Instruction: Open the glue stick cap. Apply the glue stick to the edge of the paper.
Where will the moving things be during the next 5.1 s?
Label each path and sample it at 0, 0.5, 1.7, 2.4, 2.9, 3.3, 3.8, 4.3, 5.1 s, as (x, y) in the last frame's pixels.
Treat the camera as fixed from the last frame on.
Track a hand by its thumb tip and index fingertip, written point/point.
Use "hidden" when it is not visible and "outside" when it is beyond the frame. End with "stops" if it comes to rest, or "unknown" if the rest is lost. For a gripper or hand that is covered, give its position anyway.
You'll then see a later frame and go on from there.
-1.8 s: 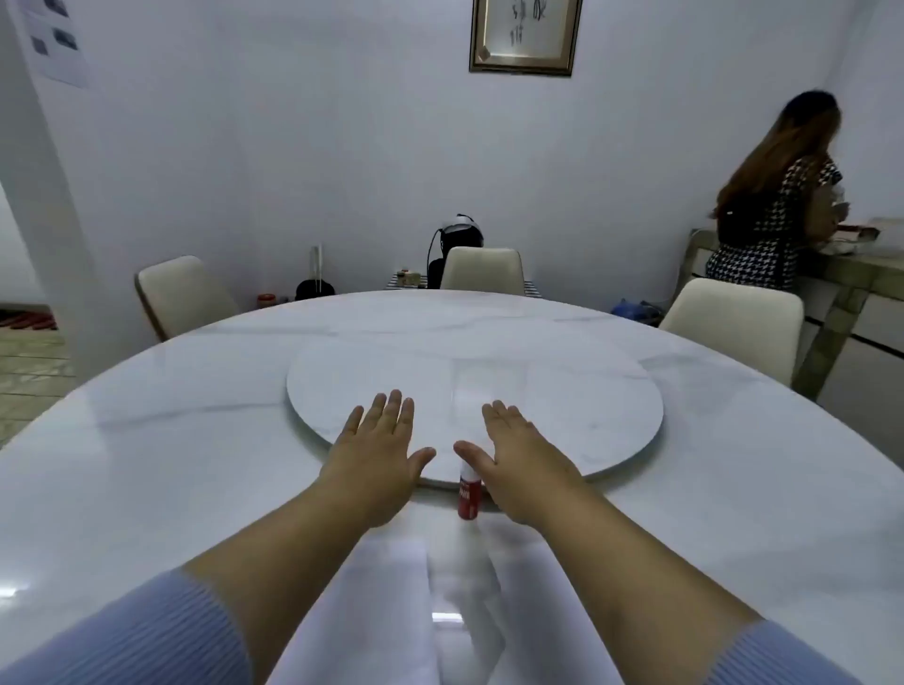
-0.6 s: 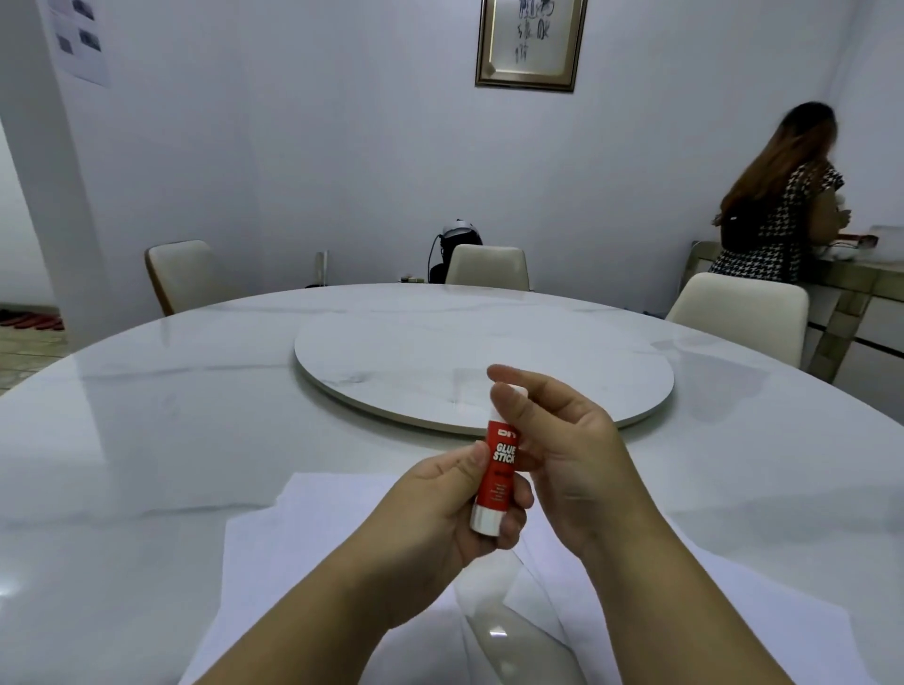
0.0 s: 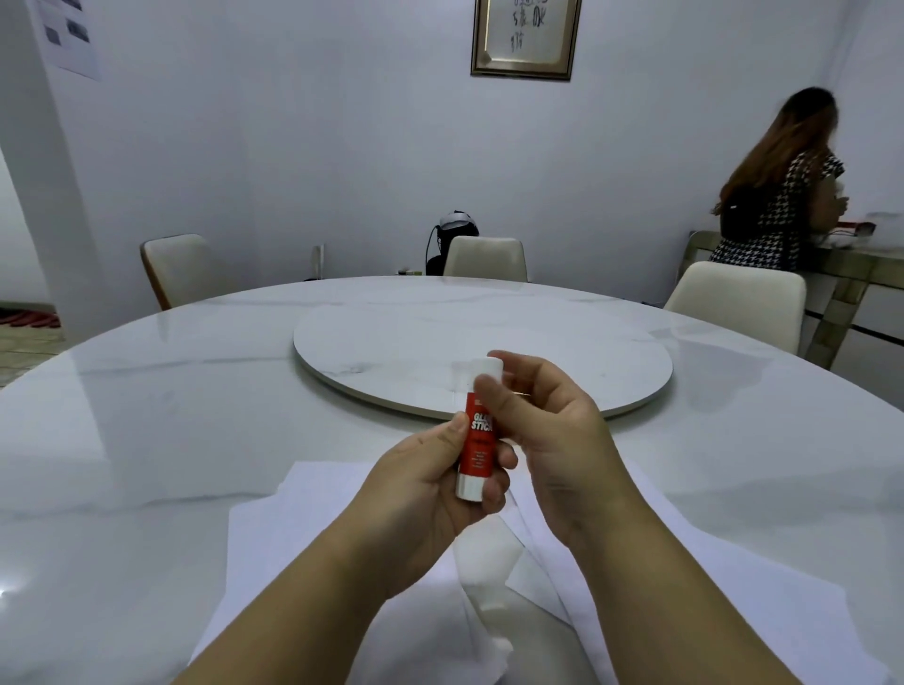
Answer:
red glue stick: (479, 435) (488, 444) (461, 426) (405, 394) (430, 390) (430, 383) (438, 391) (444, 395) (438, 399)
white glue stick cap: (486, 374) (495, 381) (585, 285) (493, 432) stops
left hand: (473, 414)/(523, 433) (478, 418)/(531, 440) (450, 405)/(507, 423) (396, 380)/(420, 380) (422, 385)/(447, 380) (424, 384)/(439, 366) (435, 392)/(448, 372) (443, 393)/(454, 376) (439, 402)/(447, 383)
right hand: (483, 382)/(480, 361) (480, 380)/(481, 365) (564, 282)/(584, 262) (481, 420)/(500, 408) (445, 420)/(430, 484) (446, 439)/(464, 436) (455, 431)/(433, 476) (464, 430)/(447, 459) (446, 450)/(454, 462)

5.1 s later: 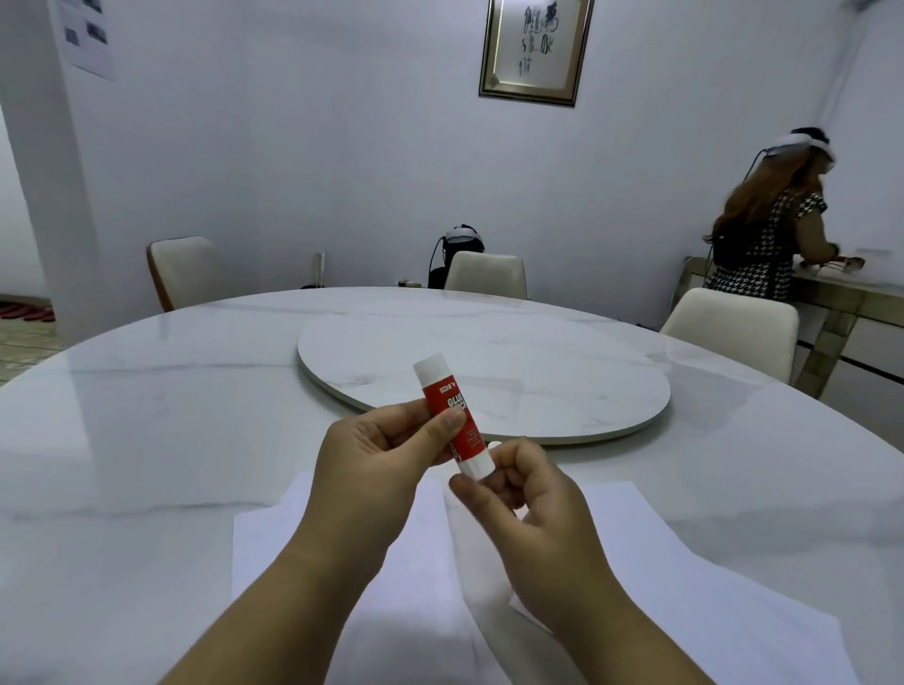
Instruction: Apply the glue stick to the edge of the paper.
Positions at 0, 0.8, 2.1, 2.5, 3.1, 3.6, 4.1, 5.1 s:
red glue stick: (453, 417) (462, 413) (462, 418) (536, 425) (439, 450) (439, 519) (555, 582) (589, 532)
white paper sheet: (384, 586) (384, 586) (384, 586) (358, 617) (377, 619) (374, 623) (366, 628) (392, 621)
left hand: (459, 420)/(464, 402) (464, 416)/(469, 391) (474, 429)/(470, 401) (382, 492)/(360, 471) (383, 518)/(389, 469) (389, 523)/(387, 473) (415, 548)/(396, 480) (449, 573)/(451, 502)
right hand: (462, 468)/(467, 479) (488, 450)/(455, 513) (482, 447)/(445, 458) (568, 415)/(551, 433) (435, 434)/(433, 447) (429, 503)/(440, 515) (551, 538)/(542, 583) (595, 498)/(582, 514)

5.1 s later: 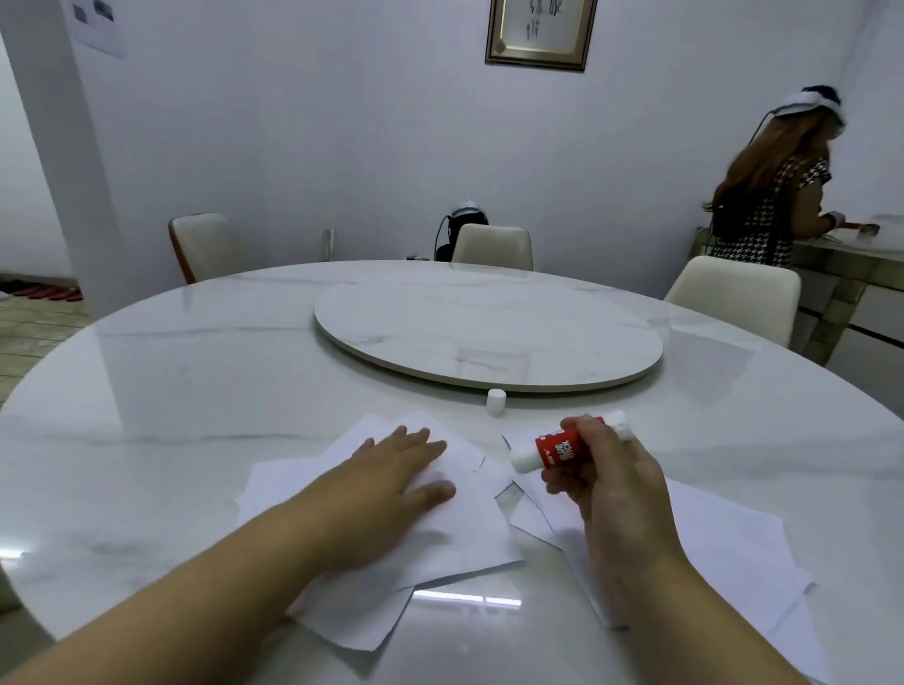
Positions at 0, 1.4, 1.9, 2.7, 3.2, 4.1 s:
red glue stick: (565, 445) (552, 415) (403, 400) (541, 460) (538, 422) (528, 434)
white paper sheet: (403, 501) (395, 539) (400, 540) (385, 539) (396, 522) (384, 522)
left hand: (450, 482)/(453, 431) (422, 505)/(427, 439) (392, 471)/(389, 426) (418, 497)/(400, 436) (439, 490)/(451, 438) (462, 534)/(474, 459)
right hand: (571, 419)/(560, 431) (556, 399)/(546, 404) (396, 401)/(395, 402) (547, 448)/(530, 455) (542, 422)/(530, 416) (522, 450)/(516, 434)

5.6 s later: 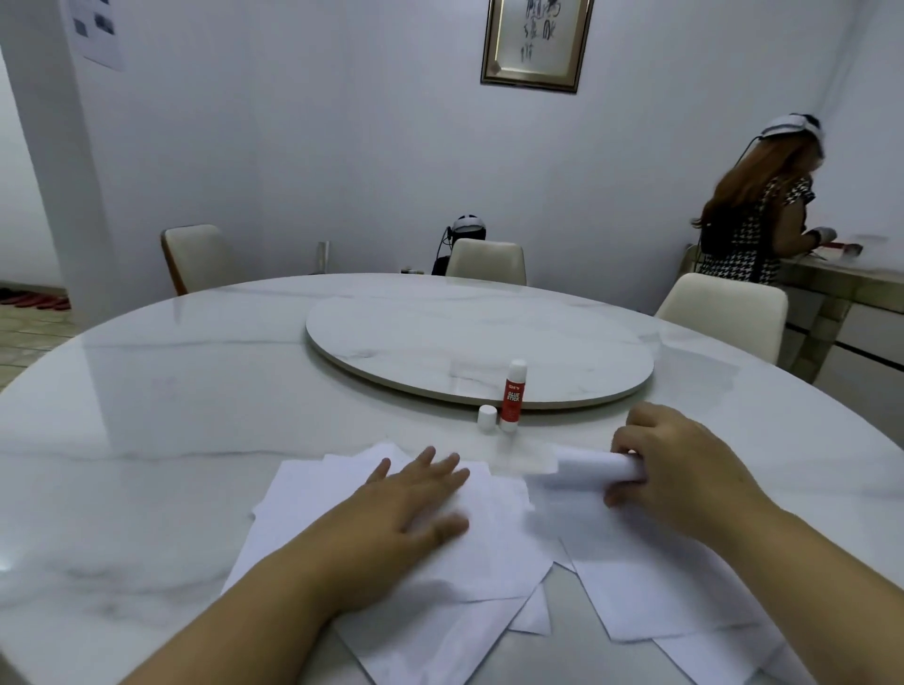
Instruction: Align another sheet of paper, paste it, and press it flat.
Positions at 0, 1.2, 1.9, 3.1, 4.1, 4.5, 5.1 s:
white paper sheet: (650, 544) (617, 346) (373, 493) (382, 522) (386, 535) (383, 535) (376, 519)
left hand: (468, 511)/(480, 460) (340, 372)/(371, 360) (288, 529)/(293, 500) (282, 572)/(301, 523) (374, 501)/(356, 442) (364, 504)/(312, 441) (300, 446)/(265, 426)
right hand: (607, 495)/(615, 465) (675, 332)/(660, 276) (462, 508)/(465, 476) (464, 552)/(476, 526) (413, 503)/(453, 450) (405, 505)/(472, 438) (461, 476)/(442, 417)

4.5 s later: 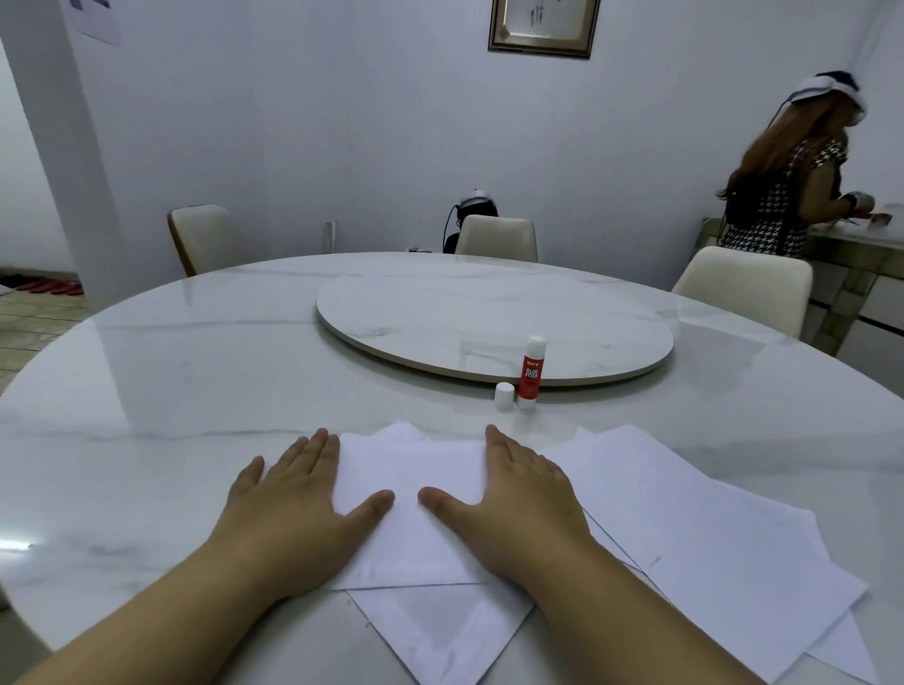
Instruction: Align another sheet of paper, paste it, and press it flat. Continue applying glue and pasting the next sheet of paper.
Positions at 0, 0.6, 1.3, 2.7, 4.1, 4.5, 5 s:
red glue stick: (531, 374) (531, 374) (531, 374) (440, 384) (515, 431) (516, 359) (474, 444)
white paper sheet: (407, 513) (402, 498) (626, 290) (597, 374) stops
white paper sheet: (441, 628) (441, 628) (441, 519) (405, 529) (350, 531) (340, 519) (341, 517)
left hand: (383, 482)/(328, 419) (317, 424)/(280, 405) (401, 498)/(392, 455) (407, 436)/(398, 400) (426, 489)/(413, 436) (441, 502)/(434, 441) (436, 497)/(438, 441)
right hand: (425, 483)/(491, 416) (481, 453)/(463, 393) (648, 339)/(687, 310) (423, 382)/(436, 373) (517, 426)/(521, 428) (506, 347)/(506, 350) (471, 444)/(484, 458)

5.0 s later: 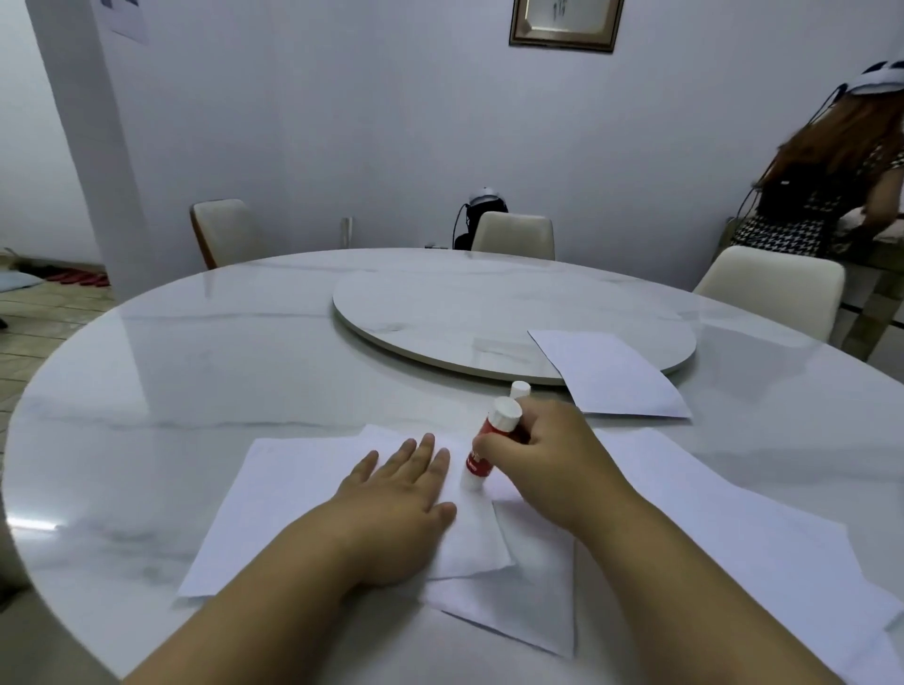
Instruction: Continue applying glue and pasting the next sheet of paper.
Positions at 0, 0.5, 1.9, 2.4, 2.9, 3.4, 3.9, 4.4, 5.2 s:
red glue stick: (489, 442) (548, 416) (562, 474) (526, 414) (524, 441) (525, 506) (588, 368) (542, 379) (556, 383)
white paper sheet: (353, 511) (360, 512) (399, 565) (372, 544) (375, 536) (374, 535) (392, 521) (390, 529) (422, 524)
white paper sheet: (734, 544) (734, 544) (734, 544) (734, 544) (734, 544) (734, 544) (734, 544) (734, 544) (637, 401)
left hand: (449, 494)/(452, 438) (430, 539)/(477, 481) (451, 528)/(459, 452) (464, 508)/(460, 444) (468, 504)/(467, 441) (462, 493)/(464, 438) (473, 483)/(476, 428) (474, 488)/(478, 430) (421, 372)/(437, 408)
right hand: (486, 442)/(499, 456) (554, 402)/(549, 420) (550, 475)/(534, 493) (518, 413)/(511, 408) (520, 436)/(511, 450) (523, 494)/(521, 500) (571, 373)/(568, 359) (527, 386)/(552, 367) (680, 456)/(687, 474)

